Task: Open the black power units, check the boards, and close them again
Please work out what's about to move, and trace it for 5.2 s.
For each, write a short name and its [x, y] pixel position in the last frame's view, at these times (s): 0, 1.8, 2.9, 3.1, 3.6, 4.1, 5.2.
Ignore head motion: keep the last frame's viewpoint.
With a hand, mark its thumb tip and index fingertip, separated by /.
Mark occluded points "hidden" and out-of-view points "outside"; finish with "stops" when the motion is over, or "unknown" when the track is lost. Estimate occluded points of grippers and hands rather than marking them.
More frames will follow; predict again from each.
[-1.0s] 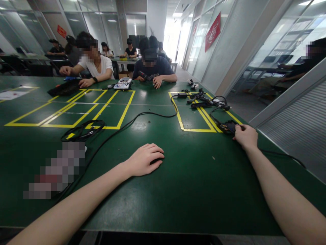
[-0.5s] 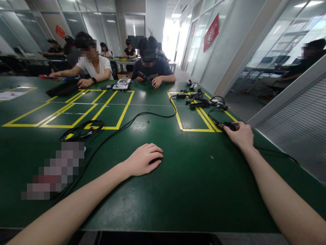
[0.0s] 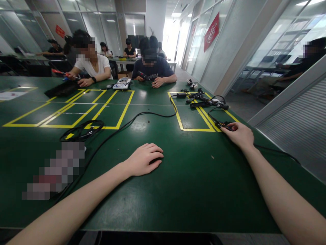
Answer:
black power unit with circuit board and cord: [228, 127] [215, 128] [167, 156] [166, 156] [165, 155] [164, 152] [168, 158]
left hand: [161, 161]/[163, 159] [161, 161]/[164, 159] [163, 162]/[167, 147] [161, 156]/[164, 150] [158, 155]/[161, 150] [156, 151]/[159, 151] [158, 157]/[160, 157]
right hand: [221, 128]/[225, 127] [207, 129]/[210, 127] [167, 160]/[162, 149] [167, 162]/[162, 148] [169, 159]/[162, 151] [169, 155]/[163, 147] [178, 155]/[176, 156]

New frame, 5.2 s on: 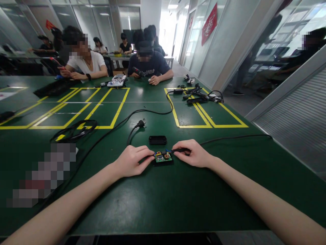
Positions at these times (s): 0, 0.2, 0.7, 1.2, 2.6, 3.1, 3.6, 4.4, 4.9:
black power unit lid: [158, 140] [158, 140] [158, 140] [158, 140] [158, 140] [158, 142] [161, 141] [160, 146] [159, 148]
left hand: [153, 157]/[155, 156] [153, 159]/[154, 159] [151, 152]/[152, 153] [152, 152]/[153, 154] [149, 154]/[151, 156] [150, 145]/[152, 143] [151, 149]/[156, 138] [150, 147]/[155, 142] [149, 147]/[155, 142]
right hand: [174, 153]/[172, 154] [173, 155]/[172, 156] [171, 156]/[170, 152] [170, 158]/[170, 152] [173, 154]/[171, 155] [168, 144]/[165, 141] [169, 147]/[165, 137] [170, 141]/[166, 137] [168, 149]/[166, 142]

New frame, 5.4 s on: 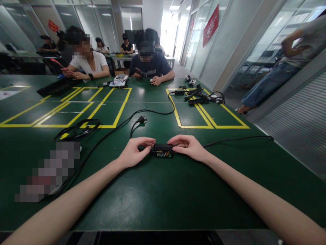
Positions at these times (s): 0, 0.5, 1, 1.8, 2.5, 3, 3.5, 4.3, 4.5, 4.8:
black power unit with circuit board and cord: [163, 152] [164, 152] [164, 152] [166, 158] [163, 157] [162, 157] [162, 156] [159, 151] [162, 152] [163, 151]
black power unit lid: [163, 148] [164, 150] [164, 150] [166, 156] [163, 155] [162, 155] [162, 154] [159, 149] [162, 150] [163, 149]
left hand: [150, 147]/[157, 142] [150, 149]/[157, 144] [157, 160]/[160, 148] [156, 166]/[160, 156] [153, 160]/[156, 156] [161, 161]/[159, 154] [163, 162]/[161, 153] [162, 154]/[156, 154] stops
right hand: [171, 150]/[168, 144] [172, 155]/[167, 146] [171, 154]/[166, 148] [171, 165]/[161, 156] [168, 161]/[162, 152] [165, 161]/[160, 151] [165, 161]/[161, 153] [167, 159]/[161, 155] [167, 156]/[163, 149] [167, 154]/[163, 149]

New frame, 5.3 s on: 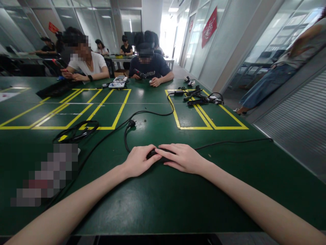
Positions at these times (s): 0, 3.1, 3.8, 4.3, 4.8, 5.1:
black power unit with circuit board and cord: [160, 154] [227, 125] [226, 124] [225, 124] [209, 130] [198, 133]
left hand: [161, 155]/[155, 158] [158, 162]/[162, 157] stops
right hand: [164, 163]/[155, 152] [230, 121]/[233, 120] [220, 126]/[224, 124] [220, 126]/[225, 124] unknown

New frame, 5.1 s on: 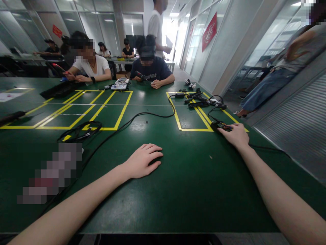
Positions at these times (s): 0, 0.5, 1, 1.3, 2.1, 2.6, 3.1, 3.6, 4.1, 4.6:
black power unit with circuit board and cord: [200, 135] [182, 141] [168, 160] [167, 159] [164, 156] [164, 153] [164, 154] [164, 153] [164, 152] [165, 158]
left hand: [160, 163]/[164, 158] [160, 159]/[164, 156] [163, 167]/[167, 152] [164, 167]/[168, 149] [158, 154]/[158, 155] [157, 152]/[158, 154] [157, 153]/[158, 155] [157, 151]/[157, 152] [156, 150]/[157, 153] [156, 155]/[157, 158]

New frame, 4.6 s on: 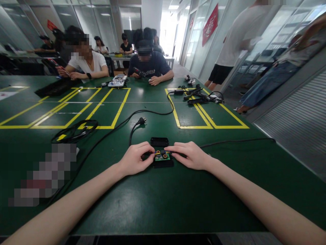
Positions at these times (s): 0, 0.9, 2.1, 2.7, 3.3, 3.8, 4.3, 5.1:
left hand: [153, 154]/[155, 157] [154, 160]/[155, 161] [150, 159]/[152, 158] [150, 155]/[152, 156] [150, 155]/[151, 158] [150, 153]/[151, 155] [155, 161]/[154, 141] [154, 161]/[157, 135]
right hand: [173, 154]/[163, 150] [173, 158]/[165, 153] [175, 158]/[173, 158] [171, 156]/[174, 157] [171, 155]/[172, 158] [171, 152]/[169, 153] [168, 145]/[165, 140] [169, 147]/[169, 141]

